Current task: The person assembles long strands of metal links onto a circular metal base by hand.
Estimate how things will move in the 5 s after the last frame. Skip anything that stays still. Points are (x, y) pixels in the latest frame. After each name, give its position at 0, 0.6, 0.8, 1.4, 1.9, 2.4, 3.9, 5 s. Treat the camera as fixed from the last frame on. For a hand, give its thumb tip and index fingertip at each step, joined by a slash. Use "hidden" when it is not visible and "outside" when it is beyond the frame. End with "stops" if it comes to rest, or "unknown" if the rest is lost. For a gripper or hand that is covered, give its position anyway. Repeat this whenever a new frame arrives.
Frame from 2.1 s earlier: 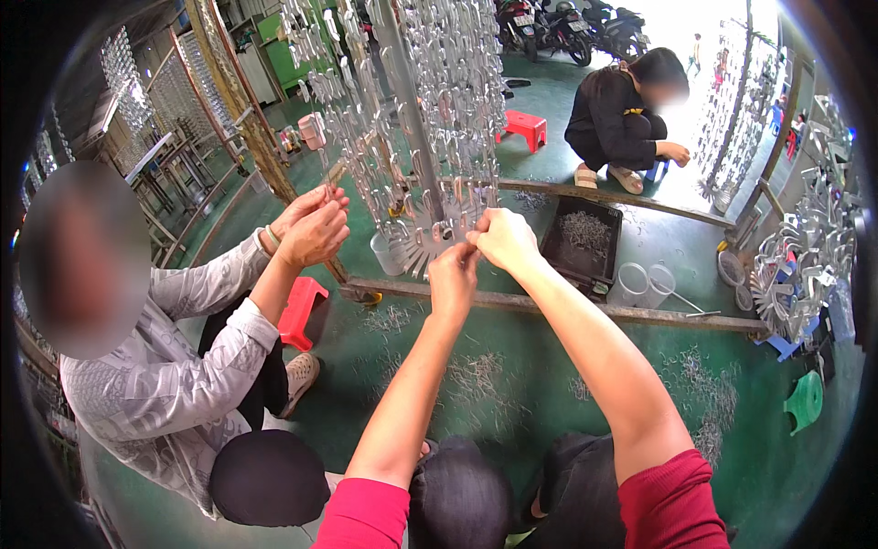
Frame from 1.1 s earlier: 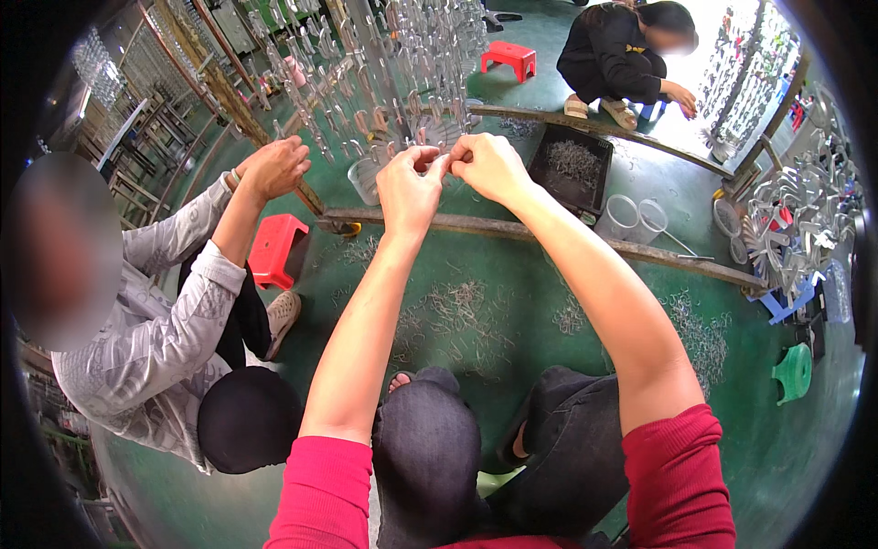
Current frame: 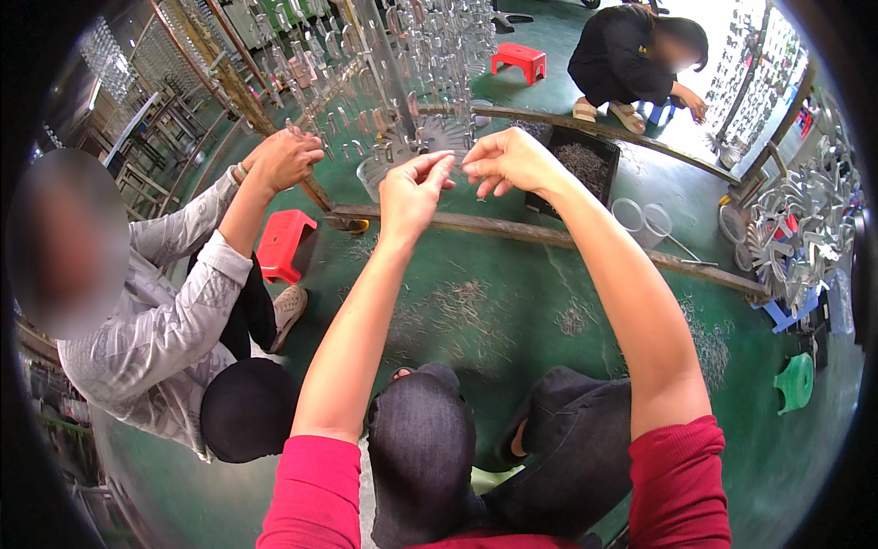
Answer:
small wire hook: (458, 166) (453, 177) (444, 194) (455, 244) (456, 251) (453, 207) (438, 21) (447, 38)
left hand: (448, 163)/(447, 158) (437, 174)/(441, 176) (437, 193)/(443, 196) (449, 244)/(450, 251) (450, 249)/(446, 262) (446, 207)/(445, 211) (376, 43)/(369, 40) (444, 71)/(429, 63)
right hand: (470, 169)/(469, 170) (472, 188)/(468, 187) (468, 200)/(460, 194) (479, 255)/(471, 243) (479, 263)/(470, 254) (478, 213)/(473, 206) (453, 27)/(449, 22) (453, 36)/(463, 39)

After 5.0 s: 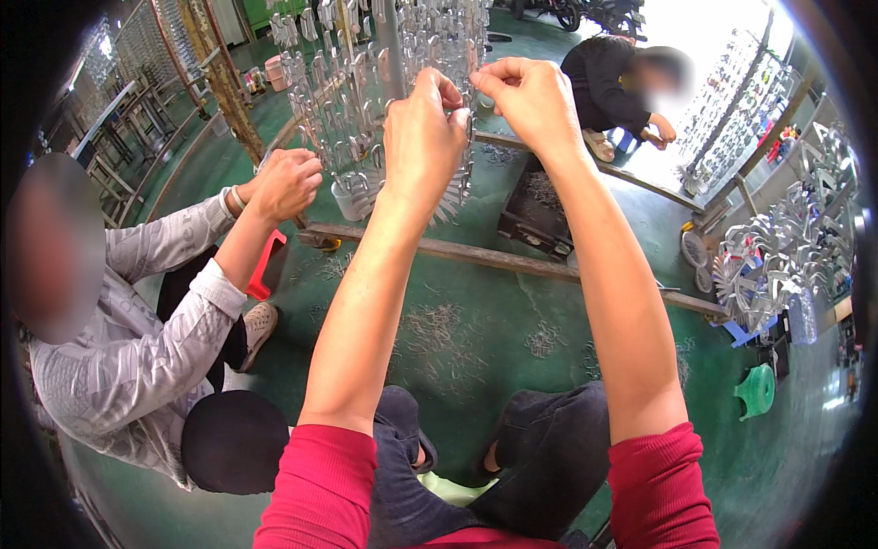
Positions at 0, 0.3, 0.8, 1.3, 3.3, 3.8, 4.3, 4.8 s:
strand of metal links: (469, 124) (466, 117) (465, 112) (467, 111) hidden hidden hidden (451, 117)
small wire hook: hidden hidden hidden hidden hidden (474, 380) (492, 225) (452, 79)
left hand: (461, 111)/(448, 100) (458, 101)/(446, 92) (450, 80)/(455, 69) (464, 75)/(456, 68) unknown
right hand: (478, 77)/(483, 79) (479, 78)/(486, 78) (479, 81)/(487, 82) (479, 84)/(484, 80) (493, 384)/(496, 377) (481, 379)/(479, 376) (497, 224)/(499, 221) (463, 87)/(469, 84)

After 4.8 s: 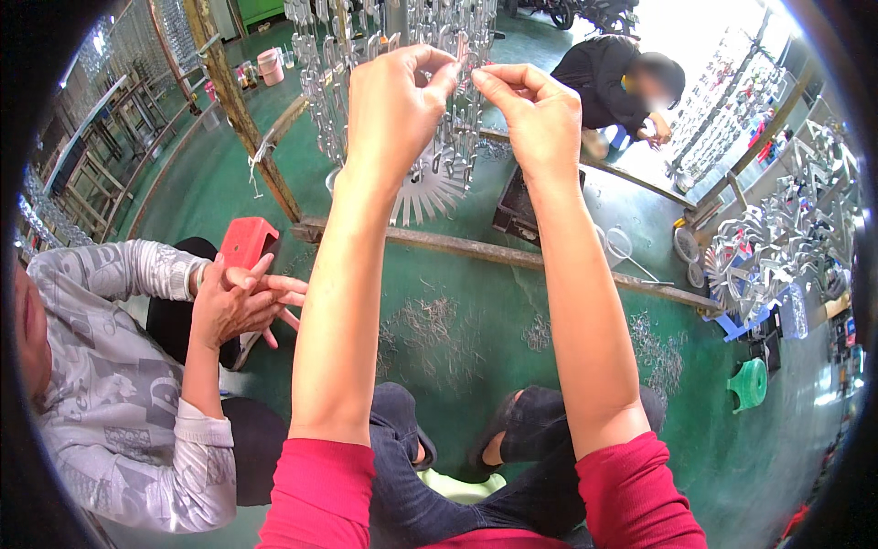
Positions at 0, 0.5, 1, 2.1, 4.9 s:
strand of metal links: (466, 110) (461, 107) (457, 108) (468, 142) hidden
left hand: (455, 70)/(448, 64) (446, 84)/(445, 76) (443, 110)/(434, 99) (459, 188)/(439, 178) unknown
right hand: (481, 80)/(485, 78) (474, 79)/(479, 80) (469, 83)/(474, 83) (473, 74)/(480, 76) (457, 355)/(452, 350)

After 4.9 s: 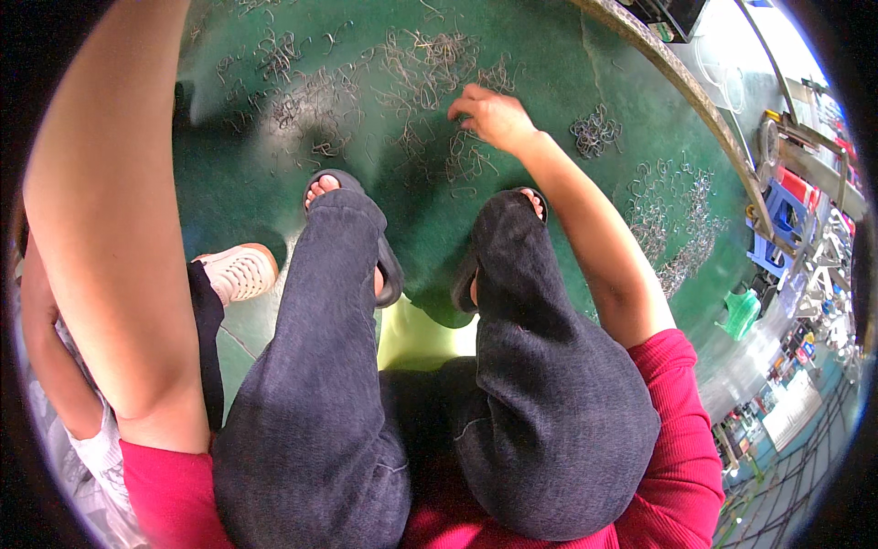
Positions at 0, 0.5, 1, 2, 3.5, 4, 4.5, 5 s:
right hand: (463, 125)/(455, 116) (451, 141)/(447, 136) (492, 143)/(492, 139) unknown

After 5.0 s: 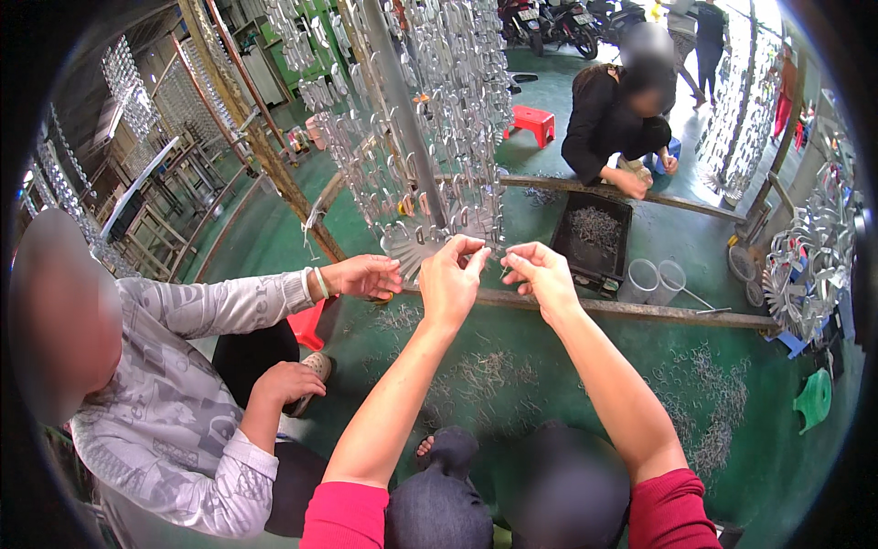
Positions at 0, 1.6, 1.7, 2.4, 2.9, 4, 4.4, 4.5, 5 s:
strand of metal links: (494, 178) (500, 139) (500, 139) (499, 155) (493, 181) (500, 195) (498, 189) (498, 189) (499, 176)
left hand: (484, 250)/(478, 246) (475, 256)/(468, 251) (475, 255)/(468, 250) (480, 243)/(476, 235) (490, 248)/(485, 240) (489, 244)/(480, 234) (500, 253)/(490, 239) (502, 257)/(489, 238) (461, 133)/(459, 121)
right hand: (512, 254)/(509, 252) (527, 242)/(521, 233) (528, 242)/(522, 233) (538, 226)/(534, 222) (506, 201)/(499, 190) (508, 226)/(503, 217) (500, 228)/(503, 220) (505, 230)/(508, 223) (513, 242)/(513, 235)

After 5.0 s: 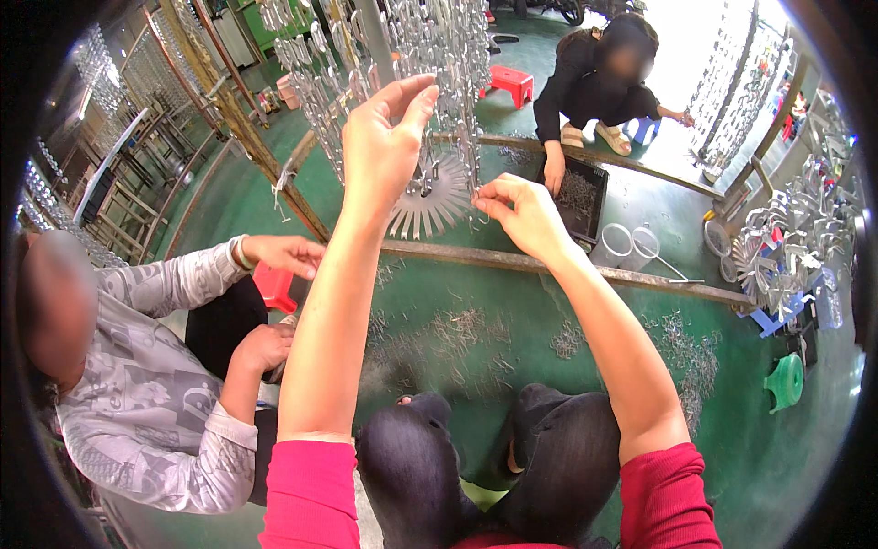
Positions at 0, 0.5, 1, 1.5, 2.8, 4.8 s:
strand of metal links: (469, 137) (468, 120) (472, 121) (473, 110) (462, 140) hidden
left hand: (430, 93)/(430, 81) (420, 19)/(434, 17) (438, 20)/(438, 13) (443, 15)/(444, 9) (442, 104)/(423, 84) unknown
right hand: (481, 204)/(482, 197) (480, 210)/(480, 203) (487, 205)/(488, 192) (462, 43)/(467, 38) (488, 146)/(496, 142) (526, 347)/(523, 343)

